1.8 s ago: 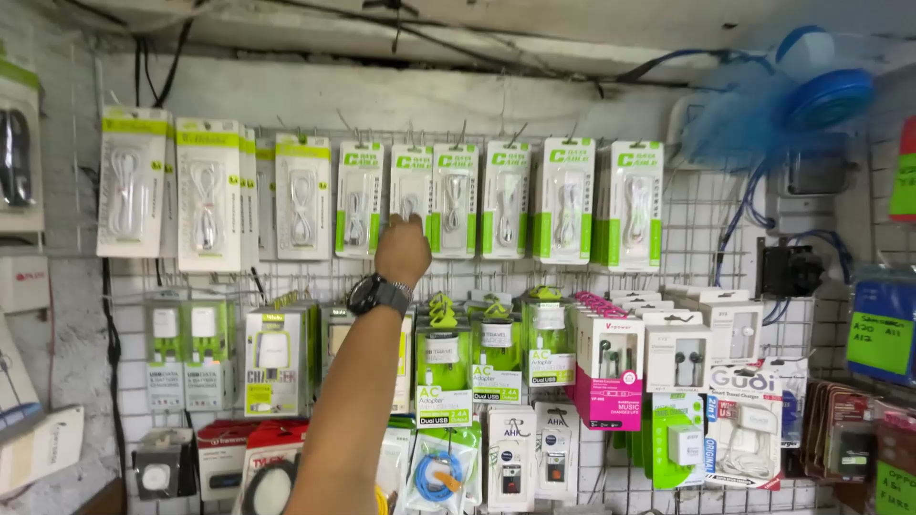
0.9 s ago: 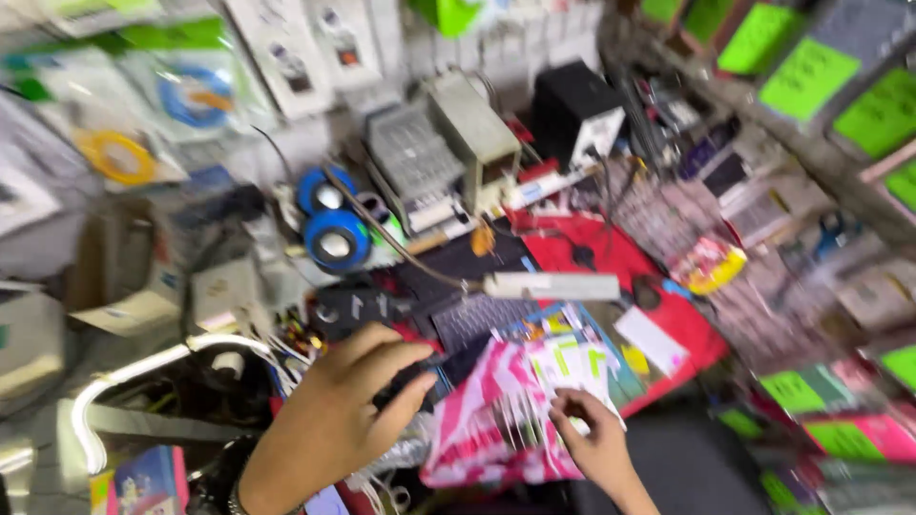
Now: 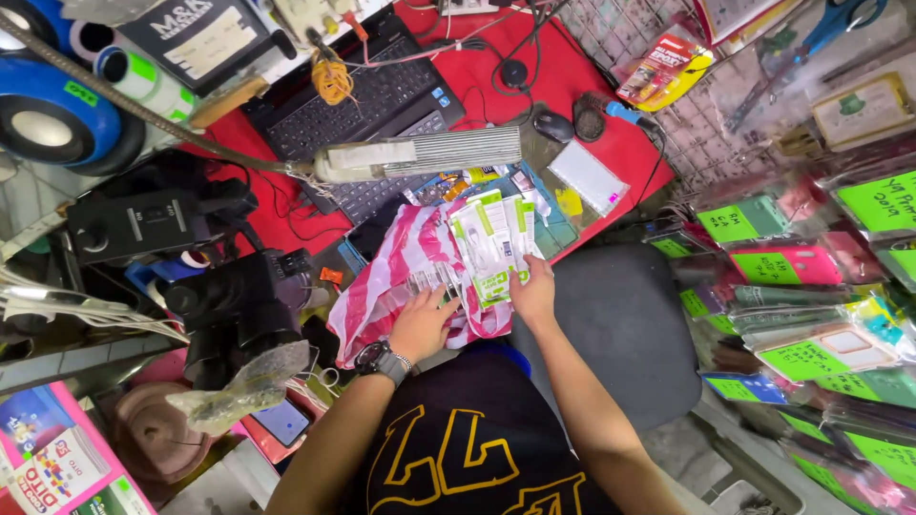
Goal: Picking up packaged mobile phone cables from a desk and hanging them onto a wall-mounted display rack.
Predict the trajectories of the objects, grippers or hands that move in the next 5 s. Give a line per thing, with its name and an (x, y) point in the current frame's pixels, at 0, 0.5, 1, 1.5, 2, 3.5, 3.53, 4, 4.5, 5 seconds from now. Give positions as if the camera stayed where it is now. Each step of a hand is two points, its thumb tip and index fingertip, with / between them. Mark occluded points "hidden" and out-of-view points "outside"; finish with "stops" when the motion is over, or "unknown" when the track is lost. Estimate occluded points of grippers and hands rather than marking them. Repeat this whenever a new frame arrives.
green and white data cable pack: (484, 250) (480, 253) (476, 249) (449, 325) (382, 338) (236, 348) (235, 349) (241, 346) (177, 368) (170, 386)
green and white data cable pack: hidden hidden hidden hidden (434, 353) (360, 306) (358, 305) (350, 302) (310, 297) (337, 275)
left hand: (446, 331)/(455, 304) (440, 334)/(447, 306) (472, 270)/(463, 255) (446, 318)/(454, 294) (374, 313)/(371, 278) (226, 360)/(245, 300) (237, 363)/(250, 305) (239, 344)/(249, 302) (175, 355)/(189, 310) (180, 392)/(185, 342)
right hand: (513, 272)/(524, 257) (492, 270)/(502, 261) (494, 279)/(488, 279) (498, 355)/(490, 273) (483, 391)/(457, 310) (380, 346)/(380, 302) (379, 347)/(379, 305) (370, 337)/(371, 292) (330, 326)/(332, 280) (353, 343)/(371, 303)

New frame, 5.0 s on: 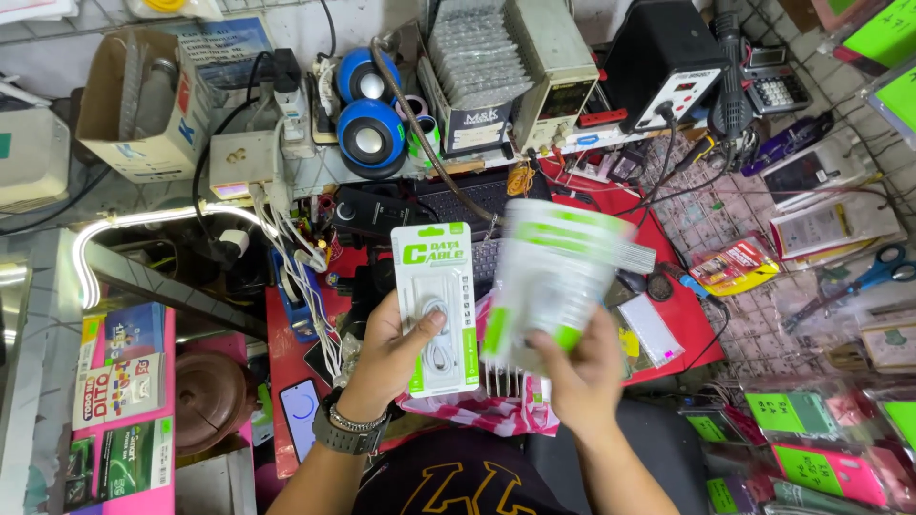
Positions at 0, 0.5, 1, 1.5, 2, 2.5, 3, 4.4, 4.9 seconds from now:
green and white data cable pack: (435, 308) (444, 331) (427, 330) (424, 301) (415, 327) (413, 329) (425, 322) (403, 372) (405, 375)
green and white data cable pack: (551, 286) (521, 353) (539, 277) (472, 334) (469, 353) (473, 354) (481, 351) (470, 386) (480, 386)
left hand: (444, 312)/(444, 287) (455, 322)/(457, 295) (437, 319)/(434, 300) (434, 325)/(433, 291) (395, 287)/(413, 289) (389, 288)/(370, 290) (409, 268)/(418, 260) (444, 302)/(457, 311) (446, 319)/(433, 310)
right hand: (540, 336)/(565, 313) (524, 362)/(522, 334) (538, 307)/(533, 291) (468, 370)/(474, 322) (472, 384)/(471, 344) (475, 385)/(474, 347) (484, 380)/(483, 343) (480, 414)/(475, 384) (486, 413)/(479, 384)

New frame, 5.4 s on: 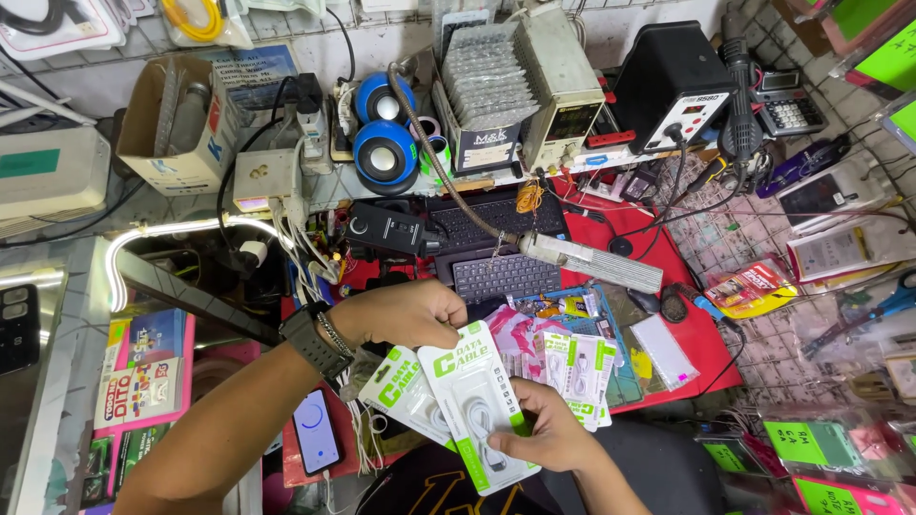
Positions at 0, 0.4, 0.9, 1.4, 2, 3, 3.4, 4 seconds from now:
green and white data cable pack: (408, 396) (407, 395) (408, 392) (379, 415) (274, 513) (189, 493) (104, 481) (150, 341)
green and white data cable pack: (479, 406) (480, 406) (480, 404) (445, 399) (328, 463) (265, 441) (248, 389) (256, 304)
small green price stickers: hidden hidden (411, 281) (304, 344) outside outside outside hidden
left hand: (449, 339)/(447, 342) (463, 319)/(455, 332) (430, 269)/(430, 281) (308, 351)/(338, 326) outside outside/(148, 501) (91, 511)/(25, 500) (214, 363)/(119, 324)
right hand: (488, 436)/(479, 404) (488, 432)/(477, 399) (488, 433)/(476, 390) (460, 432)/(442, 389) (349, 482)/(329, 454) (279, 467)/(260, 423) (251, 424)/(249, 355) (272, 346)/(291, 263)

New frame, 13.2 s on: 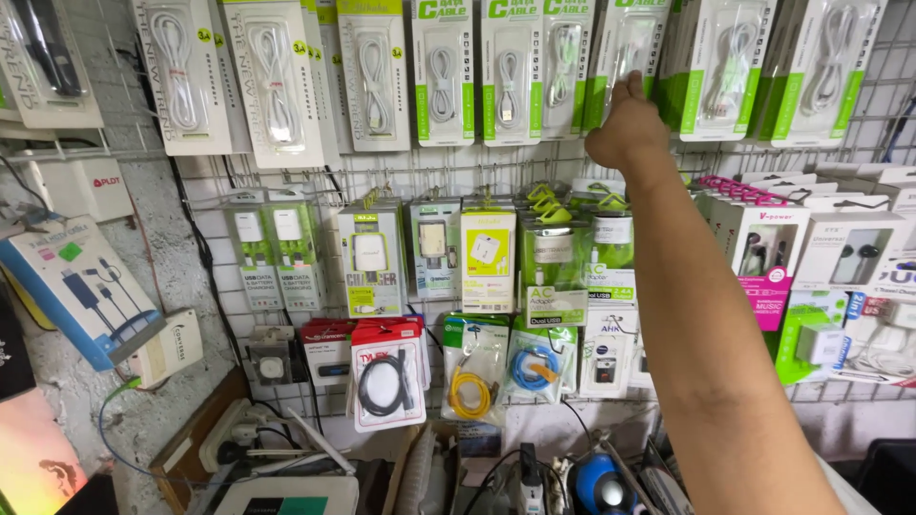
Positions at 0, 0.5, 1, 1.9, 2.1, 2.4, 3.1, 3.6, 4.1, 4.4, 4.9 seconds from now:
green and white data cable pack: (627, 64) (663, 76) hidden hidden hidden hidden hidden hidden hidden hidden hidden
right hand: (598, 142)/(624, 81) (665, 158)/(698, 84) outside outside outside outside outside outside outside outside outside

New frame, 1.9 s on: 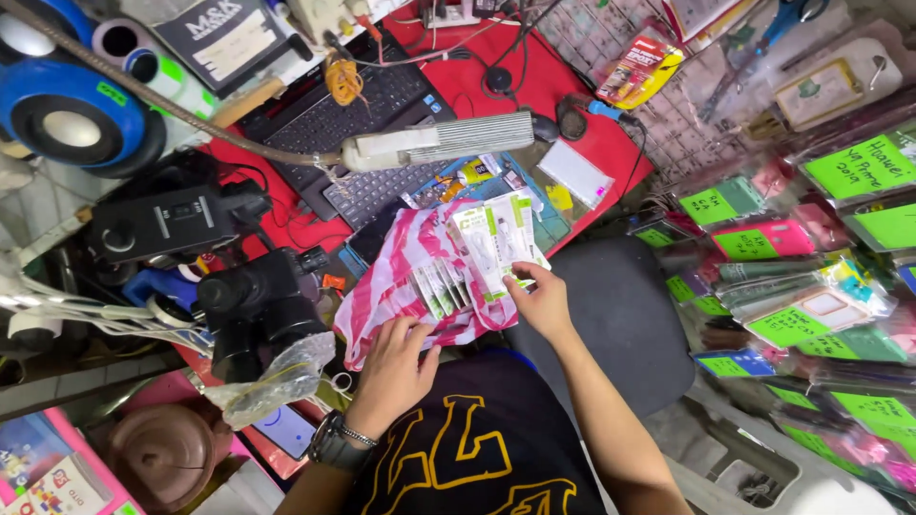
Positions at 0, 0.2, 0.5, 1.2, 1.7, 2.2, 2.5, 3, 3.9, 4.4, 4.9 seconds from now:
green and white data cable pack: (484, 250) (484, 250) (482, 250) (442, 301) (417, 351) (384, 341) (382, 344) (359, 346) (343, 339) (350, 352) (359, 348)
green and white data cable pack: hidden hidden hidden (414, 304) (497, 283) (496, 330) (458, 361) (433, 355) (406, 368) (614, 313) (466, 280)
left hand: (438, 348)/(430, 330) (438, 356)/(429, 338) (416, 365)/(408, 353) (442, 297)/(437, 291) (418, 317)/(399, 303) (461, 392)/(458, 382) (434, 375)/(416, 365) (380, 374)/(364, 346) (363, 370)/(370, 352) (372, 364)/(365, 326) (378, 349)/(358, 306)
right hand: (507, 279)/(512, 267) (529, 268)/(544, 257) (507, 268)/(524, 256) (462, 324)/(456, 327) (494, 270)/(498, 252) (513, 297)/(484, 303) (466, 342)/(445, 312) (442, 347)/(427, 319) (463, 376)/(440, 341) (524, 345)/(530, 322) (415, 335)/(428, 338)

